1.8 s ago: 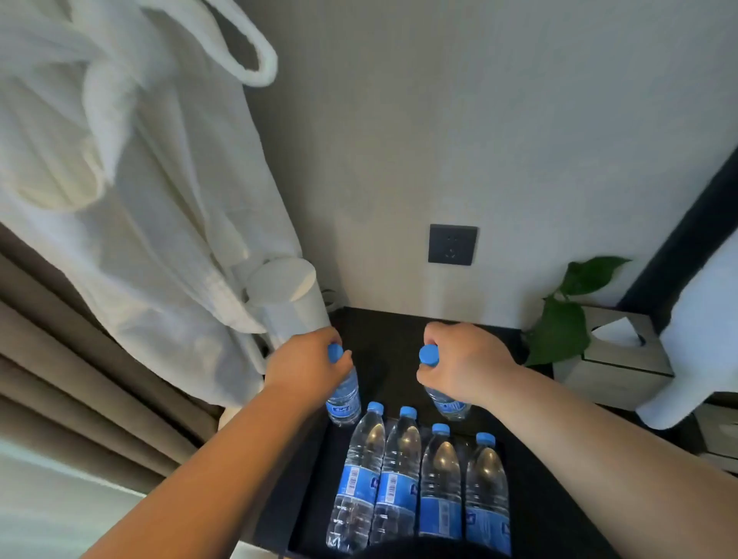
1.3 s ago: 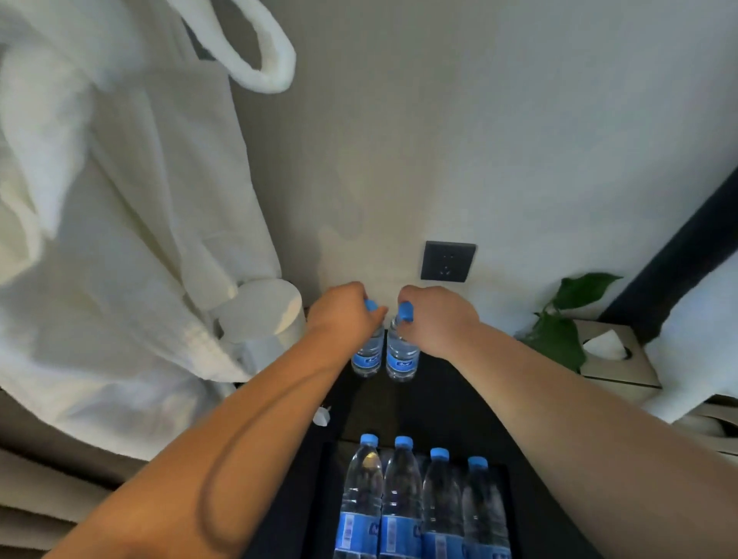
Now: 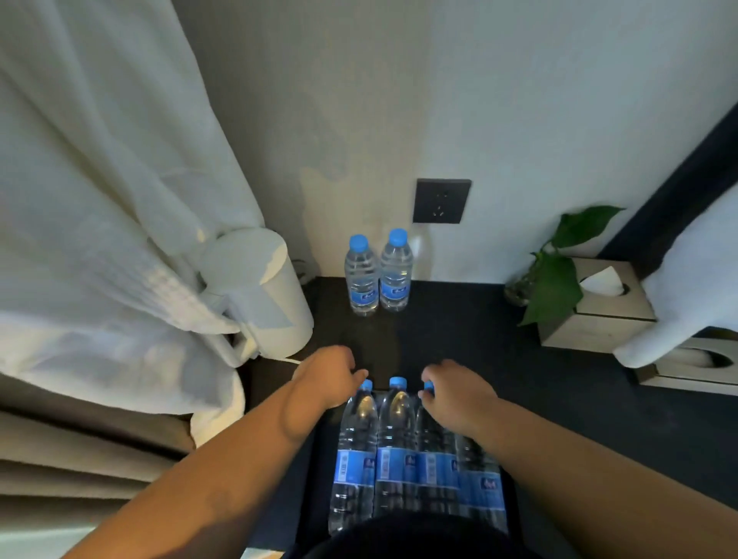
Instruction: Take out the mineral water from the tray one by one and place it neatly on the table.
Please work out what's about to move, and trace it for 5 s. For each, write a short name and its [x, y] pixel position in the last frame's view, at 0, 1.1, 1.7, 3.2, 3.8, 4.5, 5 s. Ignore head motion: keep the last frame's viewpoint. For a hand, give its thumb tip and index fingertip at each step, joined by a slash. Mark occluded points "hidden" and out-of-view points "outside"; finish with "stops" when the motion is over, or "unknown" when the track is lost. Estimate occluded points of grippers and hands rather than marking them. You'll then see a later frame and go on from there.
water bottle with blue cap: [355, 460] [353, 474] [349, 481] [354, 304] [358, 312] stops
water bottle with blue cap: [397, 454] [397, 477] [399, 485] [425, 281] [431, 275] stops
water bottle with blue cap: [481, 482] [481, 482] [481, 482] [481, 482] [481, 482] [495, 480] [500, 478]
left hand: [366, 369]/[350, 369] [368, 387]/[349, 398] [366, 393]/[352, 401] [364, 262]/[346, 263] [365, 276]/[346, 282] [367, 311]/[332, 305] [442, 376]/[421, 398]
right hand: [420, 386]/[424, 376] [392, 400]/[407, 398] [376, 397]/[398, 408] [434, 248]/[436, 243] [421, 338]/[433, 341] [467, 386]/[480, 384] [458, 396]/[493, 405]

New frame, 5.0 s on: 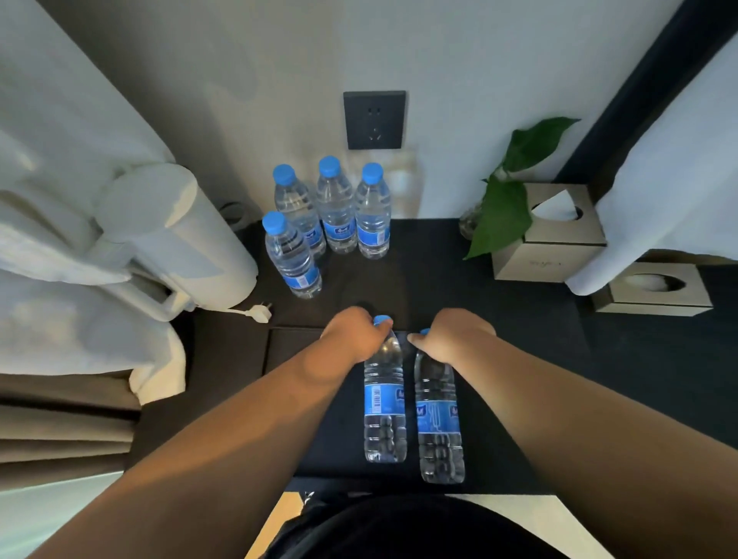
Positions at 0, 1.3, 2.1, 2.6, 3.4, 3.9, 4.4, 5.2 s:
water bottle with blue cap: [372, 214] [372, 214] [372, 214] [355, 204] [335, 188] stops
water bottle with blue cap: [384, 393] [347, 317] [333, 258] stops
water bottle with blue cap: [437, 410] [390, 320] [373, 260] stops
left hand: [388, 317]/[368, 340] [357, 272]/[338, 266] [340, 219]/[322, 220] [299, 164]/[291, 152] [297, 177]/[288, 172] [288, 171]/[296, 159] [291, 164]/[288, 162] [283, 174]/[289, 162]
right hand: [407, 335]/[440, 342] [386, 283]/[378, 271] [369, 230]/[361, 218] [343, 167]/[352, 171] [320, 176]/[331, 163] stops

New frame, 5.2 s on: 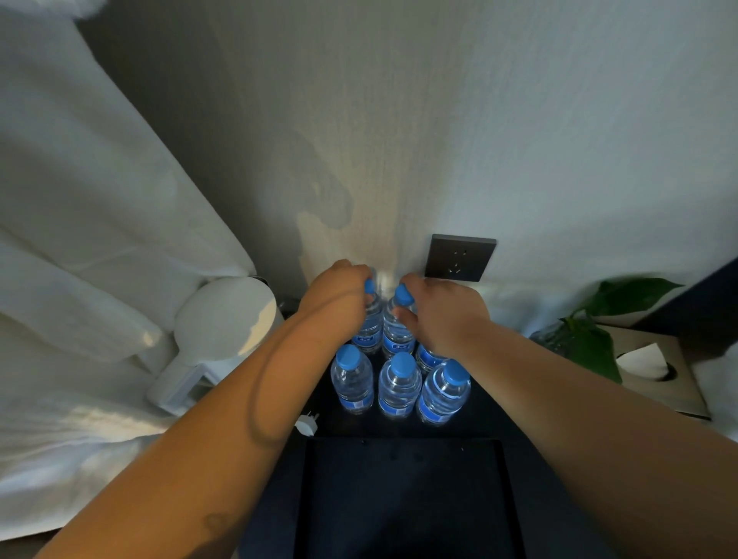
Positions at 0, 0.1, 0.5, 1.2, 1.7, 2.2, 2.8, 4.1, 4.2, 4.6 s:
water bottle with blue cap: [429, 355] [429, 355] [429, 355] [429, 355] [429, 355] [429, 355] [429, 355] [448, 341] [450, 340] [452, 333]
left hand: [358, 296]/[364, 282] [359, 296]/[366, 282] [358, 297]/[368, 279] [358, 297]/[364, 284] [360, 294]/[365, 277] [364, 295]/[371, 278] [368, 292]/[374, 272] [373, 307]/[367, 294] [377, 303]/[371, 305] [370, 309]/[359, 331]
right hand: [395, 304]/[406, 285] [397, 302]/[408, 283] [396, 303]/[407, 284] [398, 297]/[401, 281] [392, 293]/[409, 285] [395, 293]/[409, 277] [391, 296]/[416, 290] [438, 318]/[436, 297] [445, 313]/[438, 297] [439, 303]/[456, 302]

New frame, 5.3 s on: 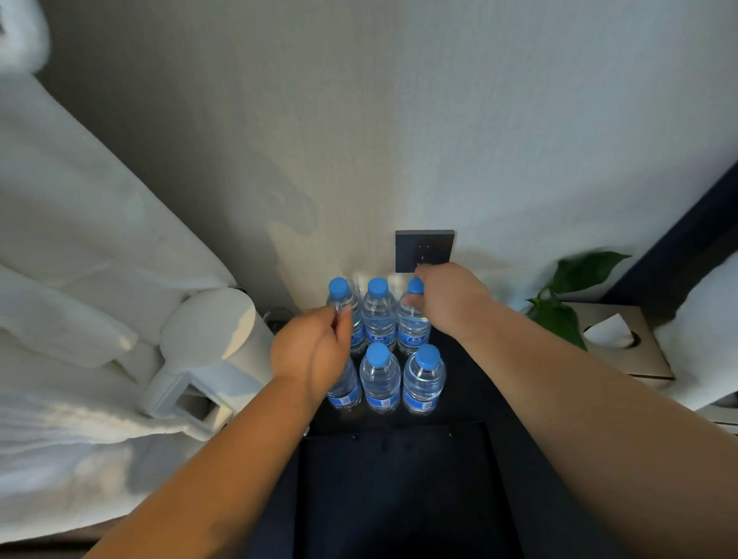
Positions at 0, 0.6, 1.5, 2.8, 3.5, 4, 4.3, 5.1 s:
water bottle with blue cap: [343, 380] [339, 377] [339, 376] [339, 376] [340, 370] [341, 369] stops
water bottle with blue cap: [414, 318] [412, 319] [408, 323] [405, 327] [381, 345] stops
left hand: [344, 308]/[331, 339] [344, 364]/[338, 348] [335, 363]/[347, 348] [334, 363]/[340, 355] [339, 351]/[325, 347] [331, 353]/[331, 338] [339, 348]/[320, 340] [339, 342]/[332, 332]
right hand: [407, 291]/[422, 285] [412, 290]/[421, 273] [405, 292]/[420, 272] [407, 293]/[421, 267] [367, 363]/[379, 344] [372, 356]/[379, 331] stops

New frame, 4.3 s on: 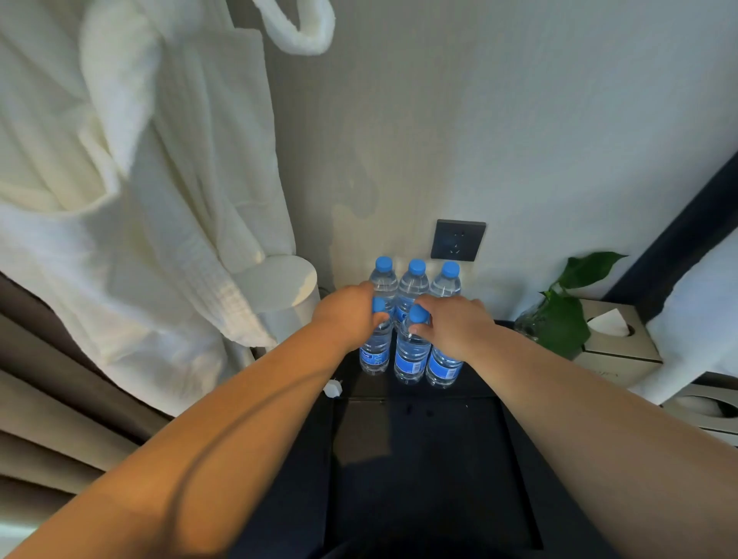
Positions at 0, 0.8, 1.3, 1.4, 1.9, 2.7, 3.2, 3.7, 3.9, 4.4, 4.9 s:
water bottle with blue cap: [375, 339] [376, 335] [374, 328] [375, 326] stops
water bottle with blue cap: [412, 348] [410, 348] [411, 348] [411, 347] [408, 332] [409, 329] stops
left hand: [384, 310]/[368, 302] [385, 305]/[378, 297] [382, 301]/[373, 295] [382, 300]/[374, 294] [382, 295]/[375, 290] stops
right hand: [410, 320]/[415, 300] [410, 321]/[415, 301] [408, 318]/[418, 314] [404, 315]/[415, 312] [401, 298]/[420, 296] [410, 296]/[422, 296] [422, 297]/[422, 285] [414, 297]/[420, 280] [414, 295]/[425, 284] [414, 298]/[421, 281] [408, 296]/[422, 282]

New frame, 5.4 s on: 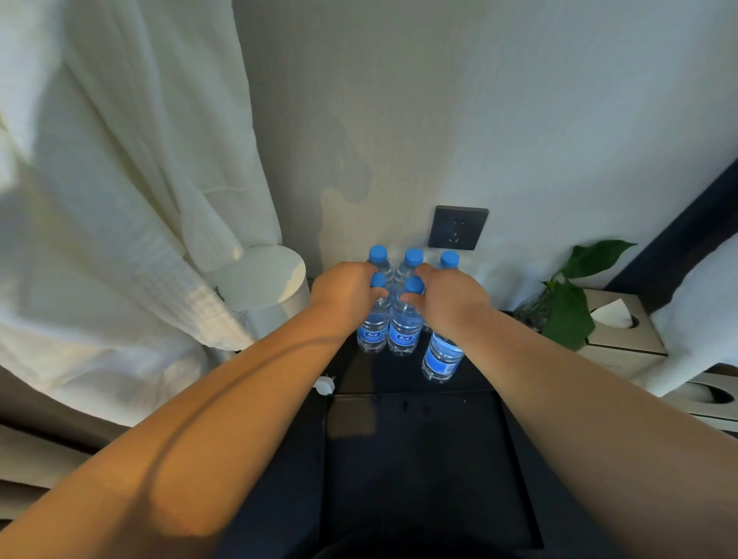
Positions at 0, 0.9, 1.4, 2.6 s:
water bottle with blue cap: [374, 318] [375, 320] [382, 333] [382, 333]
water bottle with blue cap: [443, 353] [447, 351] [455, 345] [445, 327]
left hand: [381, 286]/[370, 285] [385, 289]/[370, 266] [411, 286]/[409, 271] [394, 301]/[403, 272]
right hand: [405, 289]/[419, 271] [424, 306]/[443, 292] [445, 306]/[460, 298] [446, 292]/[447, 275]

